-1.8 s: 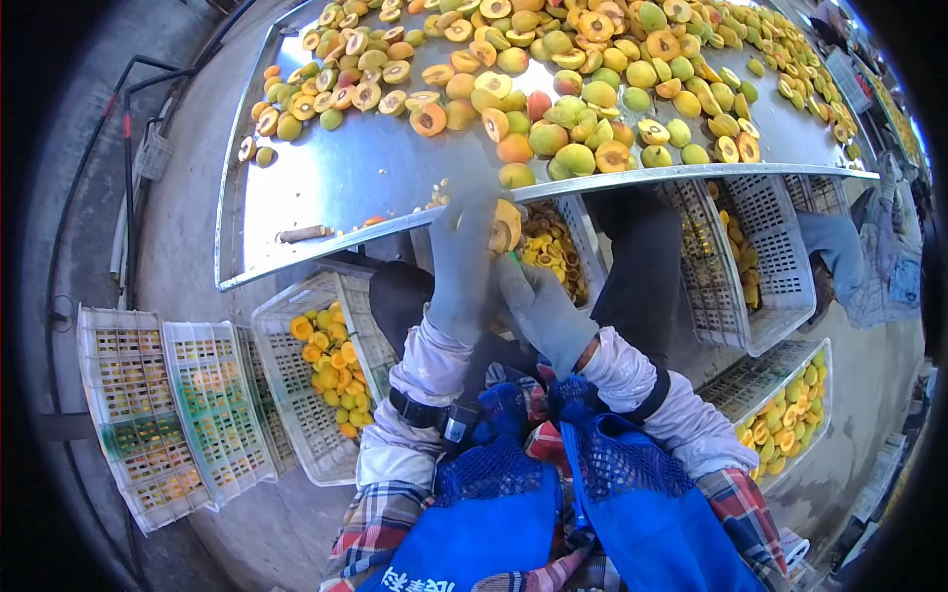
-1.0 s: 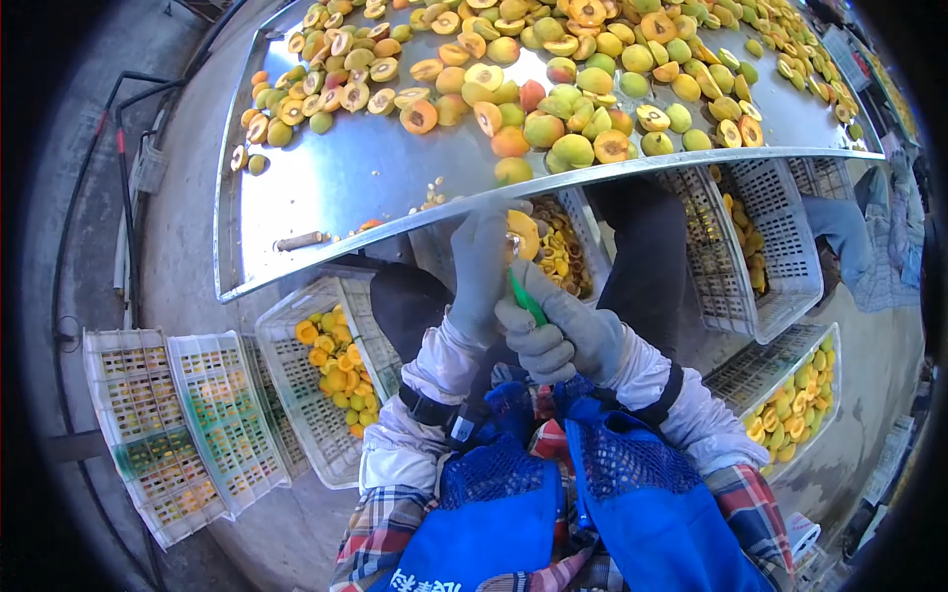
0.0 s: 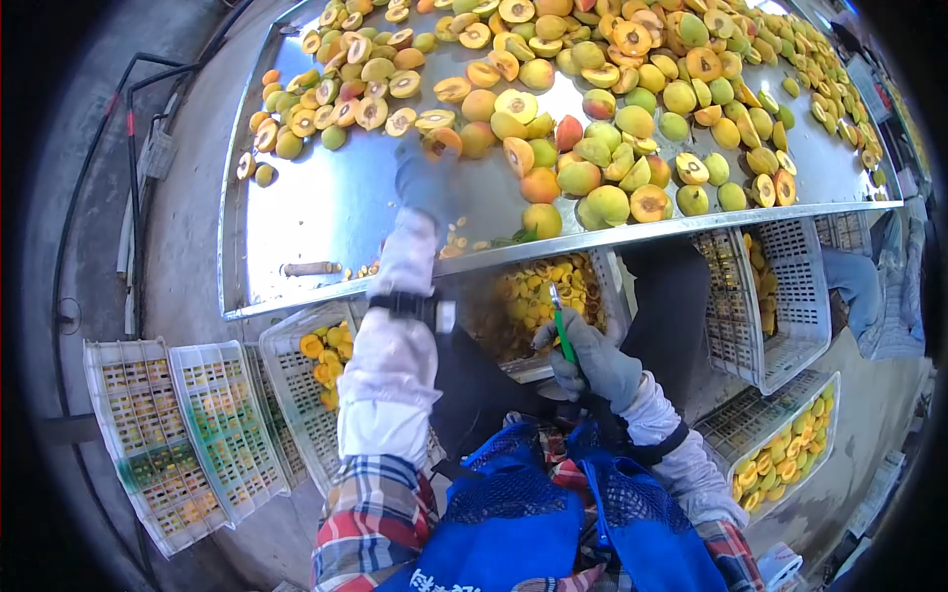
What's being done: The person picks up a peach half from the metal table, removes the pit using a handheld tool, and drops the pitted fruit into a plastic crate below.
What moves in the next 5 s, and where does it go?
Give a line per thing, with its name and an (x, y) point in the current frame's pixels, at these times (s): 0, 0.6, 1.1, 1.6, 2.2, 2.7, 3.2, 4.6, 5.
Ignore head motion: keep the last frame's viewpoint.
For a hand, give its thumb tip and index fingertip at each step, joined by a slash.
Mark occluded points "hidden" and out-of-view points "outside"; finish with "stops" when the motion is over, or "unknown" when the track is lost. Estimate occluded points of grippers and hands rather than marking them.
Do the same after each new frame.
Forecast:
green-handled pitting tool: (561, 324) (532, 320) (528, 347) (522, 352) (523, 385) (529, 315) (582, 299) (561, 374) (557, 332)
orange peach half: (441, 144) (514, 311) (522, 378) (527, 355) (508, 355) hidden hidden hidden hidden
yellow-orange peach half: (477, 139) (477, 139) (477, 139) (477, 139) (477, 139) (477, 139) (492, 143) (567, 324) (376, 326)
left hand: (450, 150)/(415, 132) (485, 270)/(513, 257) (482, 322)/(526, 296) (504, 296)/(531, 294) (467, 301)/(516, 296) (306, 344)/(286, 347) (498, 148)/(483, 125) (547, 293)/(577, 285) (357, 312)/(352, 302)
right hand: (573, 312)/(542, 349) (516, 334)/(510, 341) (528, 363)/(509, 379) (527, 363)/(522, 404) (530, 358)/(533, 416) (520, 318)/(522, 344) (574, 301)/(564, 321) (570, 343)/(573, 408) (568, 308)/(561, 360)

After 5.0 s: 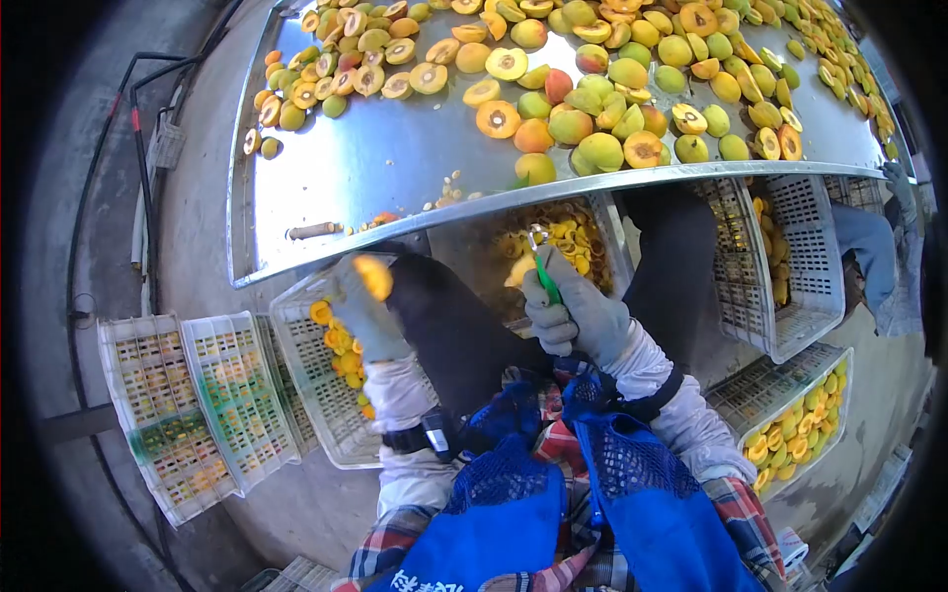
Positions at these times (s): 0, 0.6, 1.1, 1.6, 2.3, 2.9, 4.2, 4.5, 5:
green-handled pitting tool: (542, 269) (562, 243) (506, 238) hidden hidden (523, 256) (510, 298) (557, 267) (545, 227)
orange peach half: (498, 120) (500, 116) (496, 222) (499, 258) (516, 256) (518, 247) hidden hidden hidden
yellow peach half: (481, 93) (481, 93) (481, 93) (481, 93) (481, 93) (481, 93) (481, 93) (481, 93) (489, 156)
left hand: (352, 262)/(349, 254) (510, 112)/(483, 114) (492, 199)/(500, 186) (462, 206)/(507, 188) (489, 226)/(513, 185) (500, 212)/(519, 196) (290, 303)/(278, 301) (453, 112)/(428, 90) (492, 142)/(491, 138)
right hand: (552, 245)/(547, 300) (564, 229)/(552, 260) (504, 250)/(497, 258) (501, 277)/(485, 294) (511, 263)/(496, 299) (504, 261)/(497, 275) (513, 268)/(516, 319) (561, 243)/(557, 286) (547, 229)/(541, 271)

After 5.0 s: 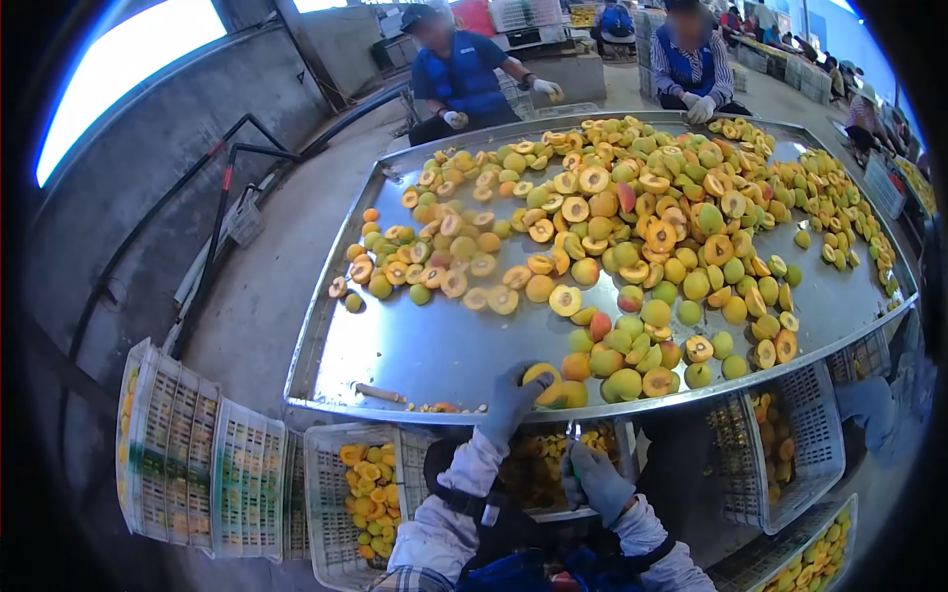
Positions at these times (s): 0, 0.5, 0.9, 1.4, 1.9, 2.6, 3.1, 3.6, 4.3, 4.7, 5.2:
green-handled pitting tool: (573, 441) (549, 471) (541, 481) (548, 484) (550, 492) (553, 505) (561, 491) (571, 453) (578, 451) (571, 450) (568, 474)
yellow peach half: (542, 383) (531, 454) (537, 463) (538, 473) (538, 471) (560, 466) (563, 455) hidden hidden hidden hidden
yellow-green peach half: (572, 394) (572, 394) (572, 394) (572, 394) (572, 394) (572, 394) (572, 394) (572, 394) (554, 371) (569, 433) (564, 453)
orange peach half: (576, 366) (576, 366) (576, 366) (576, 366) (576, 366) (576, 366) (576, 366) (576, 366) (561, 341) stops
left hand: (546, 372)/(544, 367) (521, 439)/(539, 439) (522, 444)/(545, 444) (518, 454)/(543, 448) (521, 447)/(546, 448) (556, 436)/(576, 454) (555, 429)/(574, 437) (471, 419)/(460, 409) (557, 377)/(546, 352) (567, 436)/(568, 415) (544, 433)/(564, 435)
right hand: (574, 442)/(564, 471) (542, 478)/(534, 498) (536, 485)/(526, 499) (537, 489)/(532, 494) (537, 487)/(525, 495) (562, 485)/(551, 523) (571, 477)/(564, 512) (566, 452)/(560, 468) (571, 454)/(563, 462) (572, 458)/(558, 461) (559, 477)/(542, 489)

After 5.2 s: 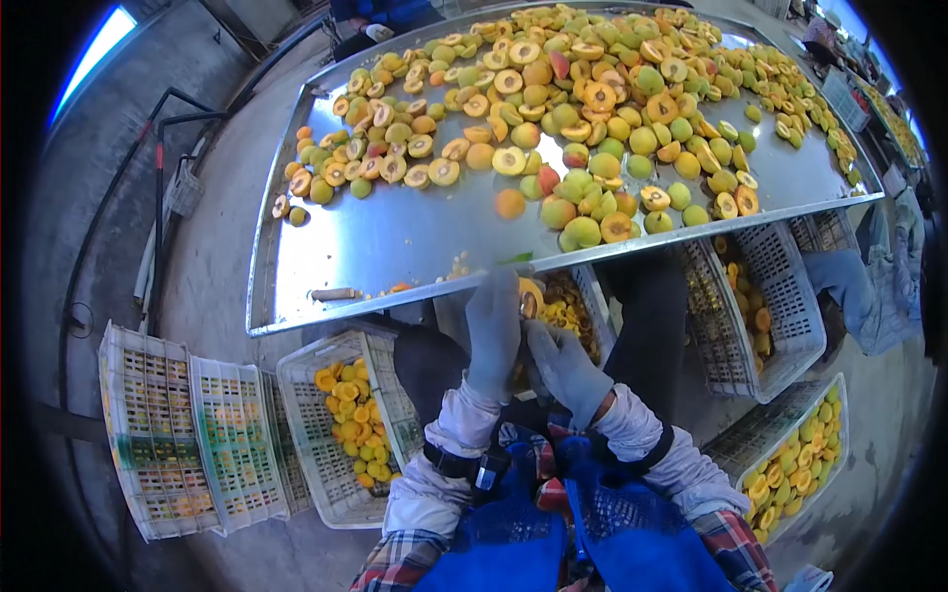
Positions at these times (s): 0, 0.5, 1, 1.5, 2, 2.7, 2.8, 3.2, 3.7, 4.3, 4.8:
green-handled pitting tool: (538, 319) (540, 346) (544, 333) (557, 314) (570, 322) (558, 328) (556, 329) (544, 335) (543, 316) (551, 313) (570, 317)
orange peach half: (510, 203) (510, 203) (510, 203) (510, 203) (518, 197) (525, 273) (524, 278) (539, 284) (539, 283) hidden hidden
left hand: (502, 272)/(525, 277) (525, 279)/(540, 287) (520, 276)/(548, 284) (384, 336)/(374, 330) (529, 213)/(515, 182) (499, 264)/(523, 263) (498, 267)/(521, 266) (523, 266)/(539, 278) (524, 257)/(556, 276) (361, 308)/(336, 302) (517, 173)/(504, 139)
right hand: (529, 322)/(513, 342) (542, 325)/(546, 368) (546, 313)/(549, 350) (546, 317)/(557, 327) (558, 325)/(564, 333) (527, 306)/(515, 316) (523, 308)/(514, 317) (544, 303)/(545, 352) (551, 297)/(552, 339) (538, 319)/(548, 333) (563, 321)/(569, 325)

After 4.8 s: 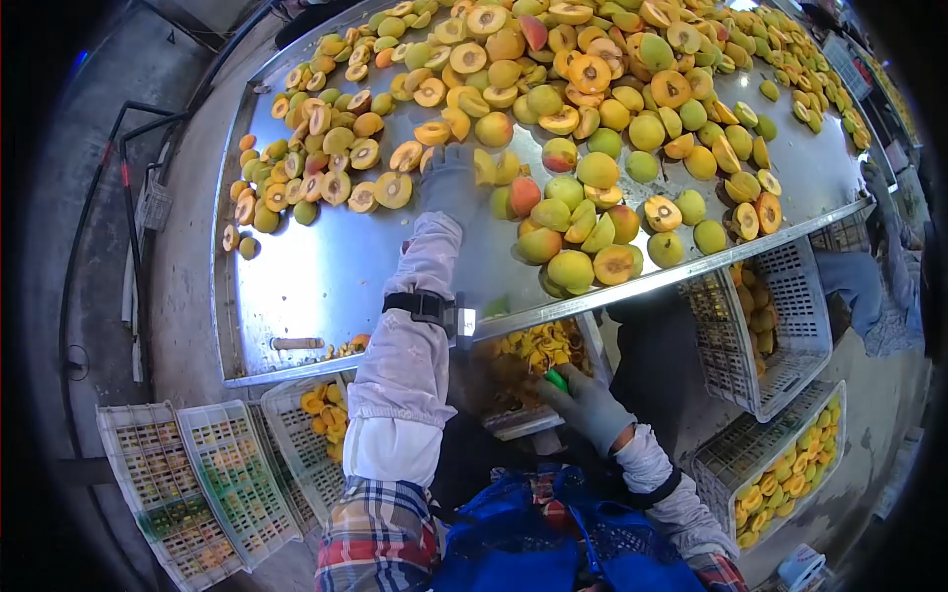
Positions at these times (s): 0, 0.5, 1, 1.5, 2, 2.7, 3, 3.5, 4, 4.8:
green-handled pitting tool: (555, 377) (502, 362) (496, 418) (489, 485) (506, 474) (509, 447) (475, 461) (530, 373) (491, 418) (493, 477)
pale yellow peach half: (483, 166) (484, 314) (482, 378) (474, 405) (495, 394) (330, 420) hidden hidden hidden hidden
green peach half: (505, 203) (505, 203) (505, 203) (505, 203) (505, 203) (505, 203) (505, 203) (510, 232) (477, 384) (483, 431)
left hand: (485, 184)/(465, 142) (482, 328)/(468, 290) (439, 378)/(469, 349) (462, 401)/(485, 383) (497, 392)/(517, 379) (339, 412)/(322, 401) (430, 392)/(388, 361) (508, 240)/(502, 204) (484, 375)/(477, 356) (464, 406)/(497, 405)
right hand: (546, 386)/(555, 385) (486, 376)/(487, 378) (484, 411)/(471, 409) (484, 454)/(488, 495) (509, 435)/(519, 493) (512, 420)/(514, 465) (464, 419)/(477, 467) (514, 379)/(524, 400) (500, 424)/(493, 449) (488, 449)/(499, 493)

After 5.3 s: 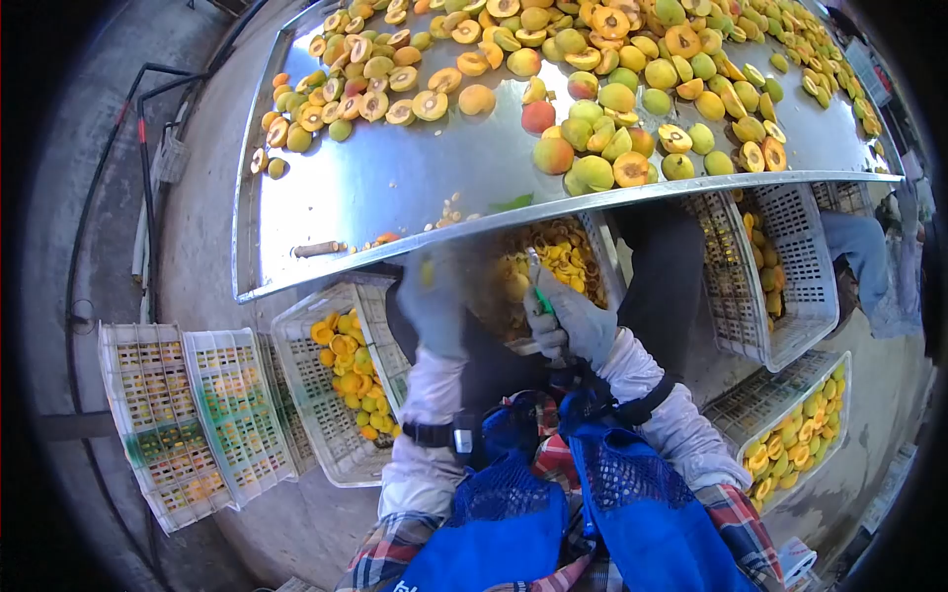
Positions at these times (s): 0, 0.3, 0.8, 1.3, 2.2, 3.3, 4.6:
green-handled pitting tool: (539, 292) (542, 276) (574, 238) (513, 238) (522, 311) (523, 274) (541, 252)
green and red peach half: (552, 155) (552, 155) (536, 141) (508, 220) (509, 239) (425, 257) hidden
yellow-orange peach half: (476, 101) (476, 101) (476, 101) (476, 101) (476, 101) (476, 101) (527, 232)
left hand: (441, 254)/(441, 248) (390, 253)/(371, 242) (553, 144)/(533, 138) (509, 210)/(507, 193) (500, 206)/(522, 219) (441, 242)/(434, 241) (514, 221)/(527, 201)
right hand: (543, 266)/(540, 308) (541, 254)/(537, 290) (574, 245)/(567, 276) (515, 254)/(501, 269) (522, 269)/(524, 323) (522, 278)/(532, 307) (538, 270)/(524, 275)

